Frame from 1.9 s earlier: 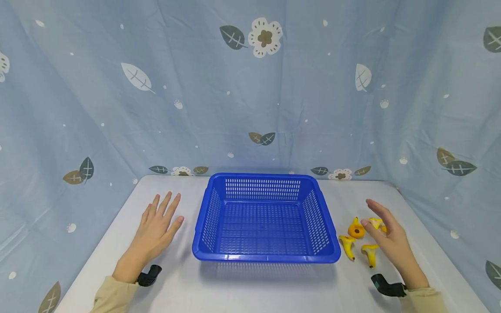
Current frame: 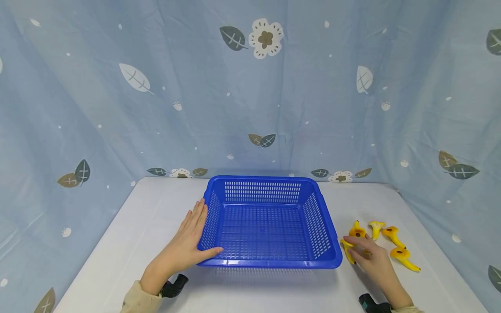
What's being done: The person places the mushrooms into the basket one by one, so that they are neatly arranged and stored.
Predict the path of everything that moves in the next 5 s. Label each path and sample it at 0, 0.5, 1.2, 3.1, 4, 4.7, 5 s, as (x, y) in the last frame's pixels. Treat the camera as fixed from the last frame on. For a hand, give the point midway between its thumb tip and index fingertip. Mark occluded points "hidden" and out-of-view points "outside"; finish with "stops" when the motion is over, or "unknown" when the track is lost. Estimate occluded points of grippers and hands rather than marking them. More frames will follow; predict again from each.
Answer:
yellow chanterelle mushroom: (347, 250) (347, 250) (347, 248) (301, 189) (260, 190) (240, 200) (240, 209)
right hand: (348, 246) (349, 246) (349, 242) (300, 181) (256, 184) (236, 195) (234, 203)

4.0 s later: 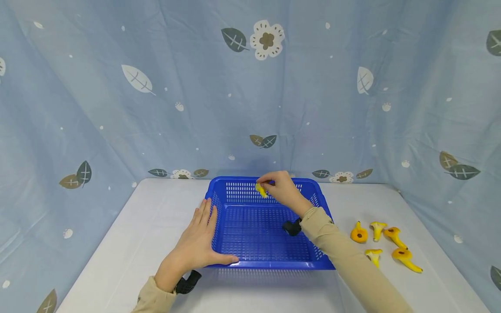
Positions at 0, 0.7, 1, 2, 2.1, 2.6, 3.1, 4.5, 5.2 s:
yellow chanterelle mushroom: (261, 190) (241, 200) (241, 209) (241, 220) stops
right hand: (257, 184) (237, 196) (235, 203) (232, 215) (233, 216) (231, 214) (236, 193) (372, 167) (408, 210)

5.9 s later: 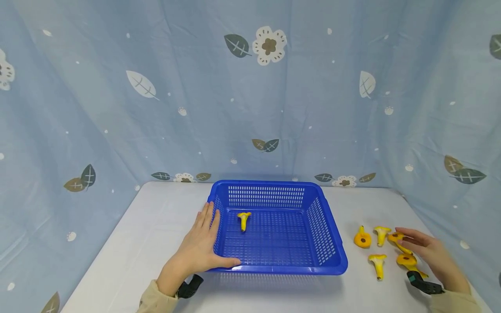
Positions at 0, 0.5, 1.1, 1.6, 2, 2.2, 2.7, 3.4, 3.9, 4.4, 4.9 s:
yellow chanterelle mushroom: (398, 241) (399, 240) (399, 241) (403, 239) (409, 233) (410, 229) (408, 225) (398, 220) (385, 214) (372, 208) (347, 195)
right hand: (400, 236) (399, 238) (402, 239) (406, 237) (411, 230) (413, 226) (411, 223) (401, 217) (389, 209) (373, 204) (348, 189)

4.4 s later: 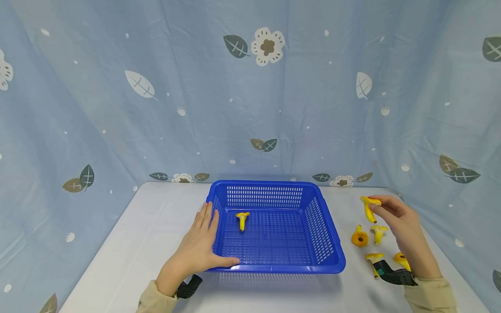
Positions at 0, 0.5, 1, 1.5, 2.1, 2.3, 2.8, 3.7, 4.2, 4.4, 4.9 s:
yellow chanterelle mushroom: (369, 207) (345, 195) (321, 185) (295, 179) (272, 187) (270, 191) (266, 201) (264, 218) stops
right hand: (370, 204) (345, 189) (319, 180) (291, 175) (267, 185) (265, 189) (262, 199) (261, 217) stops

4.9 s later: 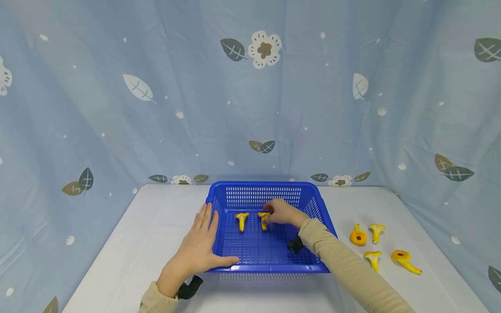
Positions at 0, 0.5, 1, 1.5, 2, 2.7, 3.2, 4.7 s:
right hand: (260, 219) (264, 207) (273, 189) (272, 189) (272, 191) (291, 187) (331, 189) (402, 244)

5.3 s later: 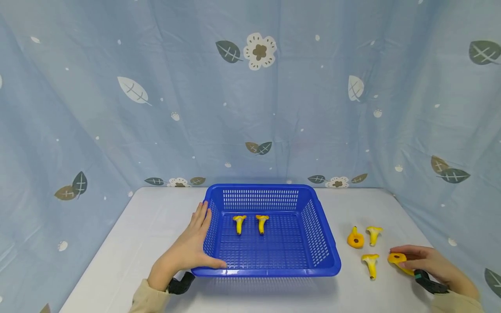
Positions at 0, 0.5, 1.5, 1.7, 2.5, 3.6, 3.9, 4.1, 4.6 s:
yellow chanterelle mushroom: (400, 262) (397, 260) (390, 237) (387, 234) (375, 220) (338, 198) (326, 187) (315, 183) (289, 184)
right hand: (398, 259) (395, 255) (390, 233) (386, 229) (375, 216) (341, 194) (326, 184) (315, 179) (287, 182)

